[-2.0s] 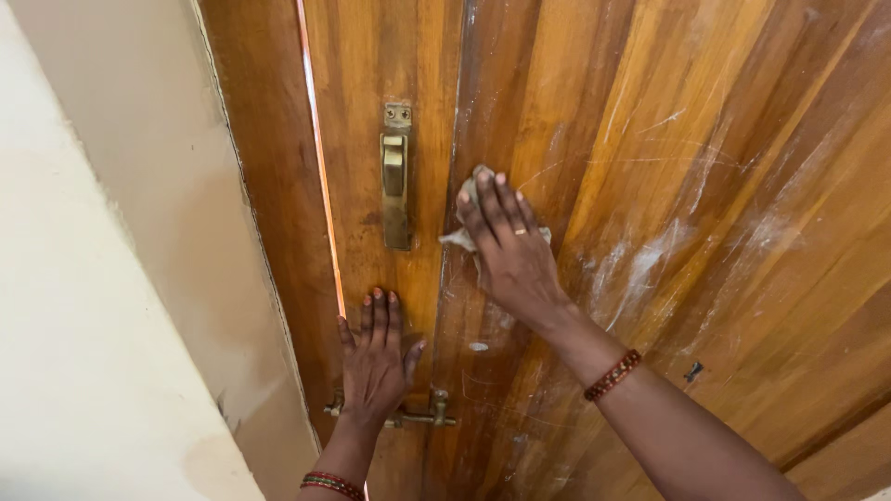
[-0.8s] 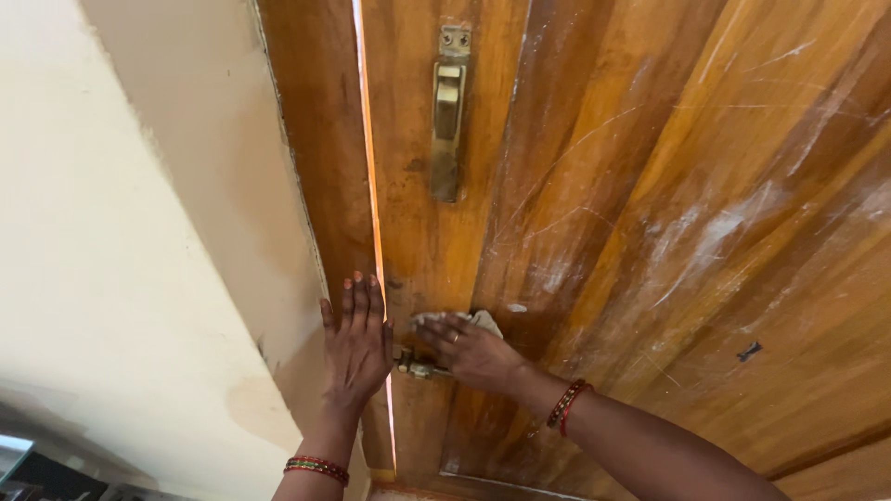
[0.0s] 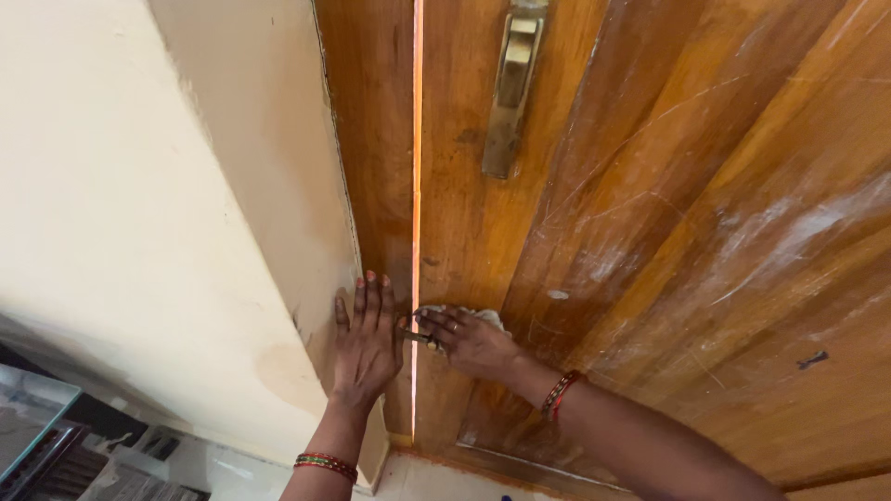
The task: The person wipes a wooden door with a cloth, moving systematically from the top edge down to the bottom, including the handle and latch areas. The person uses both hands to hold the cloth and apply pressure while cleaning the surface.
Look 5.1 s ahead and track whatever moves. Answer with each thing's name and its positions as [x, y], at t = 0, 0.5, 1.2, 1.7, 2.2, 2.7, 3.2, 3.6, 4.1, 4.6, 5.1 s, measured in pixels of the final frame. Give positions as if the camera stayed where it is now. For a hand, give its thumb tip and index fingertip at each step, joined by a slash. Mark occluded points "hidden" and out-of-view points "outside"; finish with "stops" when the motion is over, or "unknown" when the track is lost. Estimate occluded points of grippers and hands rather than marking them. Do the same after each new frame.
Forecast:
small grey cleaning cloth: [462, 319] [411, 217] [417, 312] [445, 293] [507, 334] [515, 351] [525, 338] [546, 269] [527, 326] [552, 358] [669, 228]
left hand: [400, 319]/[383, 281] [404, 351]/[368, 308] [423, 363]/[389, 316] [413, 353]/[396, 316] [438, 366]/[435, 327] [464, 371]/[466, 333] [461, 369]/[462, 333] [457, 370]/[456, 335] [447, 375]/[454, 338] [474, 368]/[468, 321] [528, 325]/[521, 277]
right hand: [443, 353]/[419, 319] [392, 252]/[368, 211] [410, 352]/[392, 319] [444, 323]/[412, 293] [508, 363]/[487, 338] [532, 388]/[513, 346] [544, 359]/[517, 327] [541, 290]/[538, 291] [521, 349]/[508, 319] [536, 379]/[522, 356] [631, 258]/[629, 214]

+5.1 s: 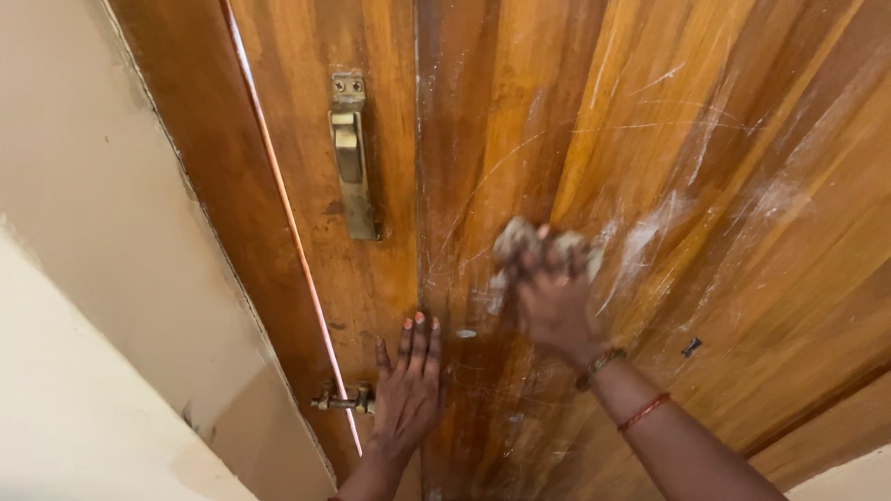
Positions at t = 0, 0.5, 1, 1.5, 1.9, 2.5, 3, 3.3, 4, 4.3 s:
small grey cleaning cloth: [536, 253] [536, 371] [589, 346] [715, 266] [659, 362] [711, 310] [742, 322] [781, 320] [864, 327] [835, 368]
left hand: [446, 365]/[430, 322] [476, 366]/[467, 322] [540, 358]/[541, 314] [596, 352]/[603, 309] [591, 362]/[604, 314] [628, 367]/[635, 322] [650, 375]/[656, 329] [687, 378]/[696, 334] [717, 386]/[726, 344] [709, 393]/[722, 349]
right hand: [515, 285]/[501, 248] [539, 411]/[506, 383] [594, 383]/[567, 356] [671, 307]/[701, 259] [649, 393]/[623, 373] [688, 328]/[683, 296] [734, 341]/[712, 314] [739, 345]/[755, 301] [815, 344]/[864, 307] [790, 370]/[852, 348]

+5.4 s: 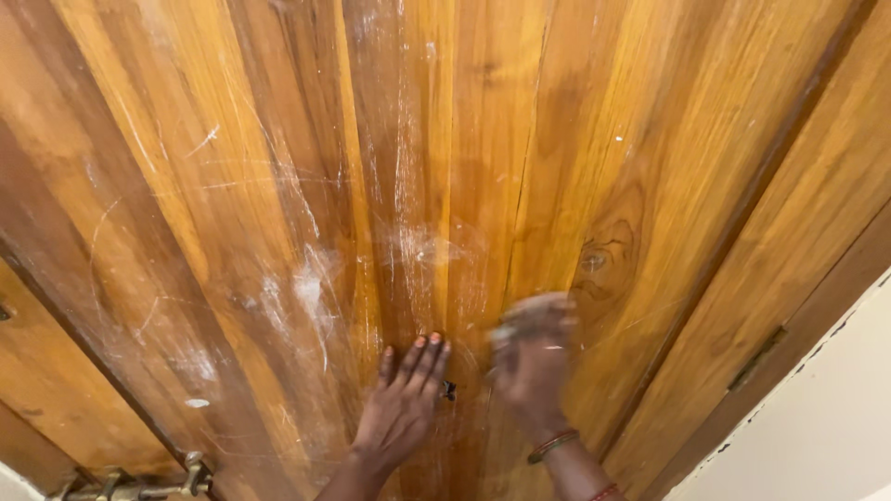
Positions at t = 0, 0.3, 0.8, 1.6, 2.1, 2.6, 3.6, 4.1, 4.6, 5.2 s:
small grey cleaning cloth: [529, 324] [572, 302] [498, 276] [544, 195] [722, 78] outside outside outside outside outside
left hand: [423, 386]/[442, 344] [399, 357]/[386, 314] [460, 323]/[471, 273] [476, 271]/[502, 204] [429, 52]/outside outside outside outside outside outside
right hand: [501, 333]/[498, 317] [538, 306]/[534, 288] [482, 304]/[489, 262] [532, 231]/[524, 169] [677, 67]/[704, 11] outside outside outside outside outside

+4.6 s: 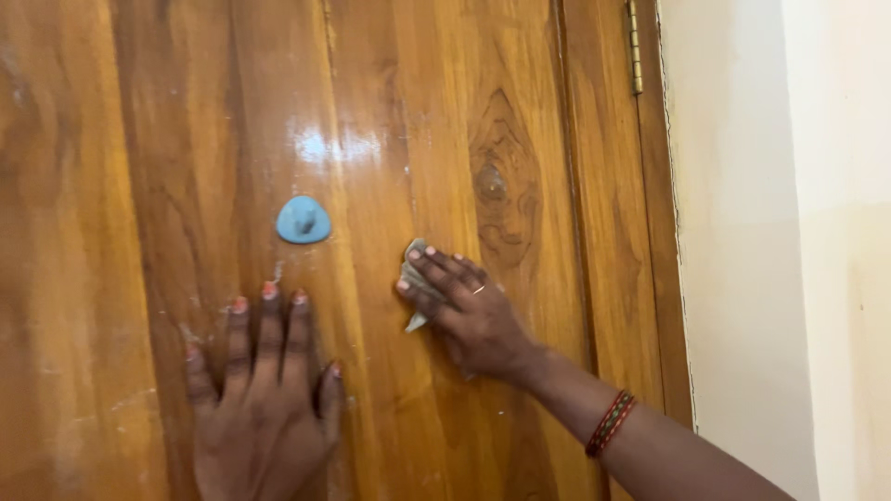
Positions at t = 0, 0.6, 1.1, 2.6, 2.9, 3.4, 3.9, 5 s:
small grey cleaning cloth: [422, 280] [598, 249] [648, 224] [657, 286] [667, 314] [607, 306] [611, 217] [638, 383]
left hand: [333, 364]/[295, 298] [469, 318]/[416, 260] [588, 254]/[590, 208] [594, 302]/[576, 261] [606, 327]/[580, 285] [615, 341]/[576, 299] [619, 344]/[583, 303] [635, 432]/[609, 389]
right hand: [437, 313]/[413, 288] [588, 282]/[582, 246] [640, 223]/[651, 188] [645, 309]/[649, 274] [652, 338]/[660, 304] [608, 343]/[597, 304] [602, 244]/[598, 209] [635, 423]/[622, 379]

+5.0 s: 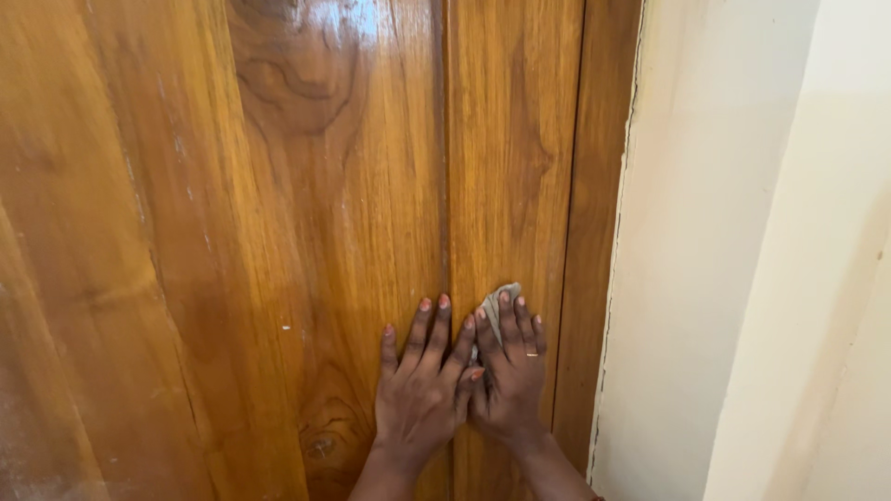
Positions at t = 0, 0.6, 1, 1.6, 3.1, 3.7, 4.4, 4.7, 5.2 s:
small grey cleaning cloth: [496, 315] [491, 274] [507, 305] [539, 305] [533, 419] [502, 467] outside [551, 499] outside
left hand: [477, 366]/[469, 315] [468, 383]/[453, 329] [477, 387]/[470, 334] [474, 392]/[471, 340] [467, 431]/[450, 383] [466, 434]/[453, 385] [464, 469]/[459, 420] outside/[457, 482] outside/[460, 497]
right hand: [475, 358]/[480, 307] [486, 314]/[483, 272] [507, 341]/[501, 301] [534, 328]/[534, 287] [515, 455]/[528, 404] outside/[490, 459] outside outside/[553, 479] outside/[569, 493]

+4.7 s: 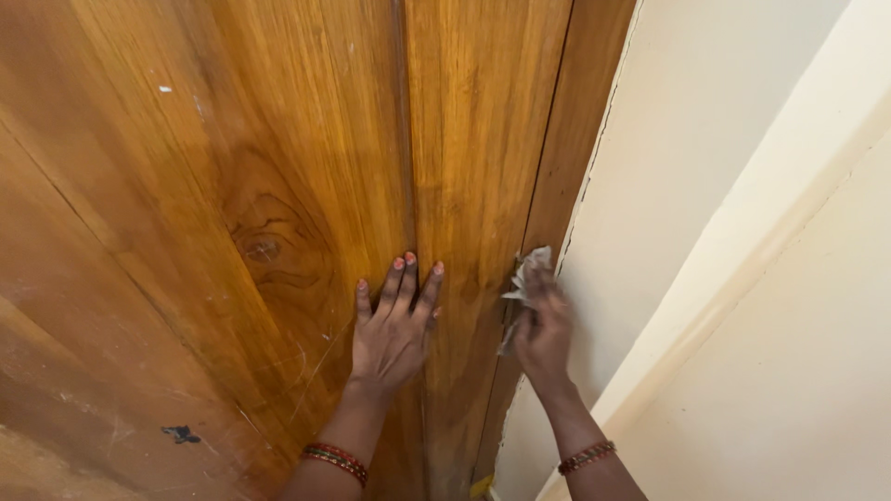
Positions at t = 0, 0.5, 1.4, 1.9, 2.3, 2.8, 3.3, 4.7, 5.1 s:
small grey cleaning cloth: [528, 285] [543, 297] [490, 243] [464, 321] [464, 181] [440, 293] [435, 266] outside [439, 69]
left hand: [433, 310]/[435, 269] [434, 323]/[438, 281] [426, 336]/[420, 289] [416, 343]/[418, 289] [418, 349]/[422, 295] [345, 222]/[320, 146] [353, 143]/[334, 58] [312, 34]/outside outside
right hand: [532, 313]/[534, 269] [548, 316]/[546, 280] [482, 268]/[490, 232] [466, 348]/[463, 310] [451, 226]/[466, 169] [417, 324]/[414, 291] [418, 293]/[414, 260] outside [406, 112]/[406, 46]

